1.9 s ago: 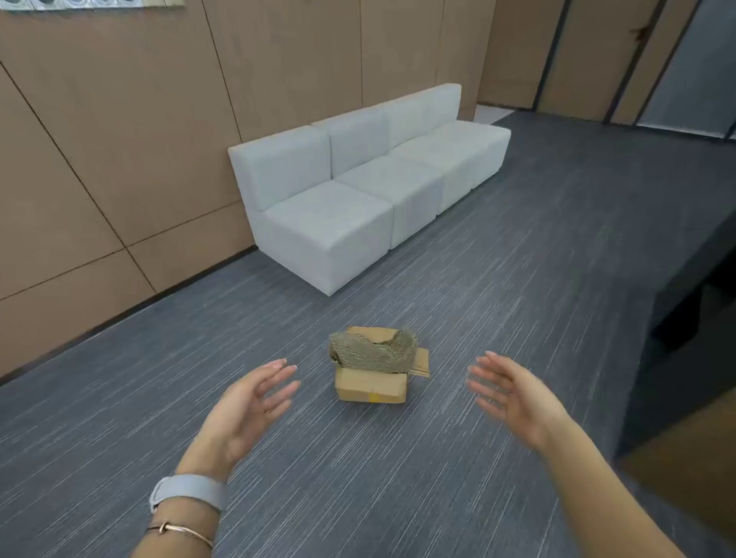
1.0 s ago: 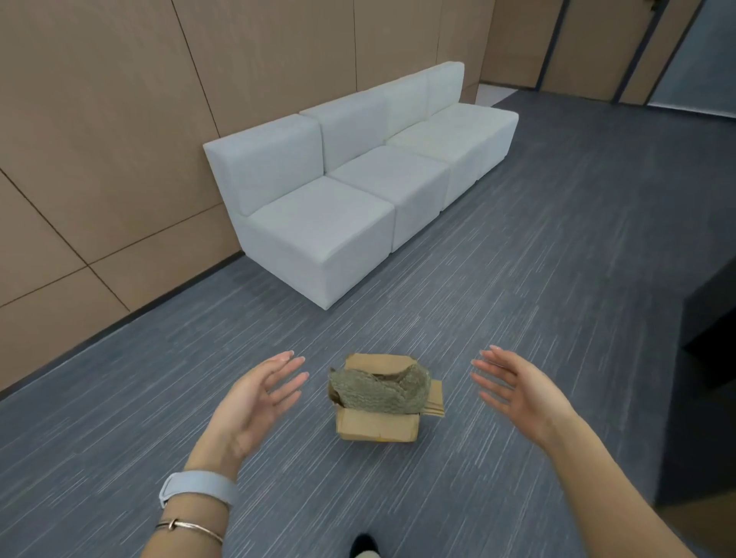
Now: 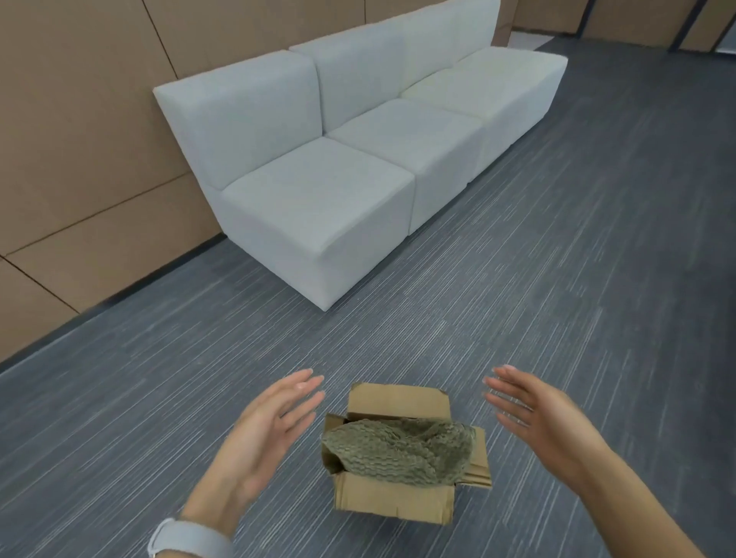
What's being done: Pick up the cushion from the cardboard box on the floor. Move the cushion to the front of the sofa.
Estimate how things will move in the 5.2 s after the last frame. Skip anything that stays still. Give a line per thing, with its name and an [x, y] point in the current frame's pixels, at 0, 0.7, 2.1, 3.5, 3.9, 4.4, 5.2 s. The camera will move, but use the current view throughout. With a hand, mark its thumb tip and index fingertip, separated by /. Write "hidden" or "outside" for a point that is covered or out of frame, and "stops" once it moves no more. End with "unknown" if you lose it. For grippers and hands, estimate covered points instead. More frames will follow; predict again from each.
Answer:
olive green textured cushion: [399, 452] [402, 453] [405, 438] [636, 191] [689, 257] outside outside
left hand: [306, 390]/[317, 369] [334, 434]/[329, 415] [349, 424]/[347, 415] outside unknown
right hand: [504, 370]/[489, 370] [470, 425]/[459, 421] [445, 449]/[444, 439] unknown

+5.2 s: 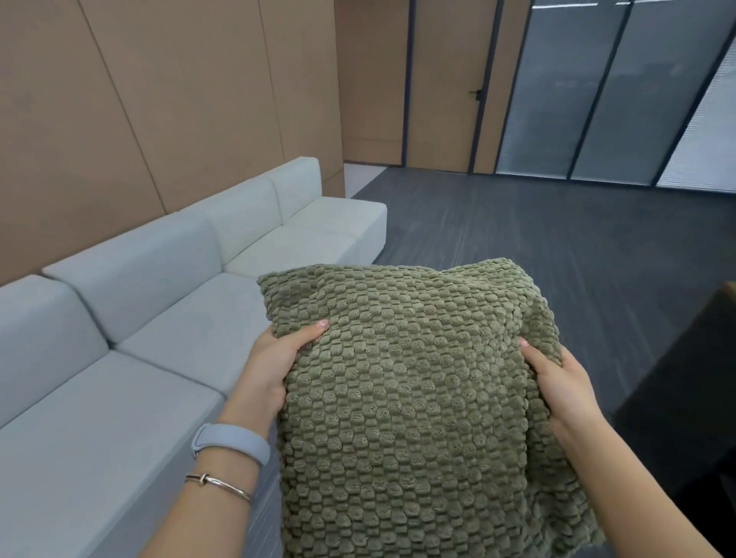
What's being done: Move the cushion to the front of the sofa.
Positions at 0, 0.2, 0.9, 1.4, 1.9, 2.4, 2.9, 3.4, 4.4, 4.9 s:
olive green textured cushion: [421, 412] [414, 332] [426, 215] [412, 186] [404, 162] [408, 145] [395, 142] [369, 137] [336, 146] [318, 168]
left hand: [328, 323]/[319, 317] [343, 262]/[334, 259] [383, 179]/[375, 183] [378, 160]/[372, 164] [377, 142]/[372, 146] [385, 129]/[379, 133] [371, 128]/[366, 131] [345, 126]/[339, 129] [317, 139]/[311, 143] [302, 163]/[295, 166]
right hand: [515, 337]/[519, 337] [494, 274]/[497, 274] [468, 182]/[469, 183] [442, 162]/[444, 162] [430, 144]/[431, 143] [427, 129]/[428, 130] [408, 126]/[409, 127] [376, 122]/[377, 122] [334, 133]/[333, 134] [320, 157]/[319, 158]

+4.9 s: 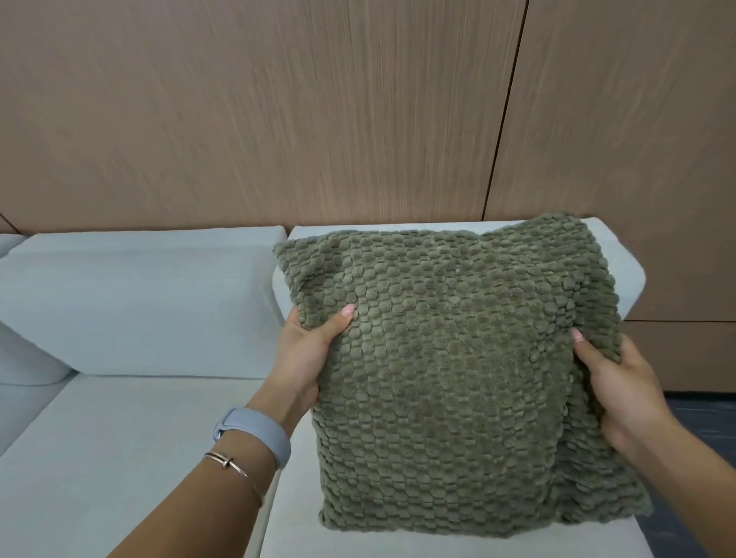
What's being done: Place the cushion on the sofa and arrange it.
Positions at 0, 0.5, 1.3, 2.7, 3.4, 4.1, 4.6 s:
olive green textured cushion: [458, 380] [445, 343] [447, 362] [439, 352] [434, 351] [431, 354] [442, 345]
left hand: [356, 308]/[337, 293] [362, 309]/[348, 294] [362, 314]/[352, 301] [417, 382]/[420, 340] [432, 452]/[456, 417] [368, 427]/[319, 391] [352, 461]/[352, 456]
right hand: [573, 323]/[577, 314] [538, 341]/[539, 330] [551, 347]/[543, 343] [497, 380]/[499, 340] [491, 462]/[483, 424] [507, 438]/[543, 416] [533, 451]/[536, 452]

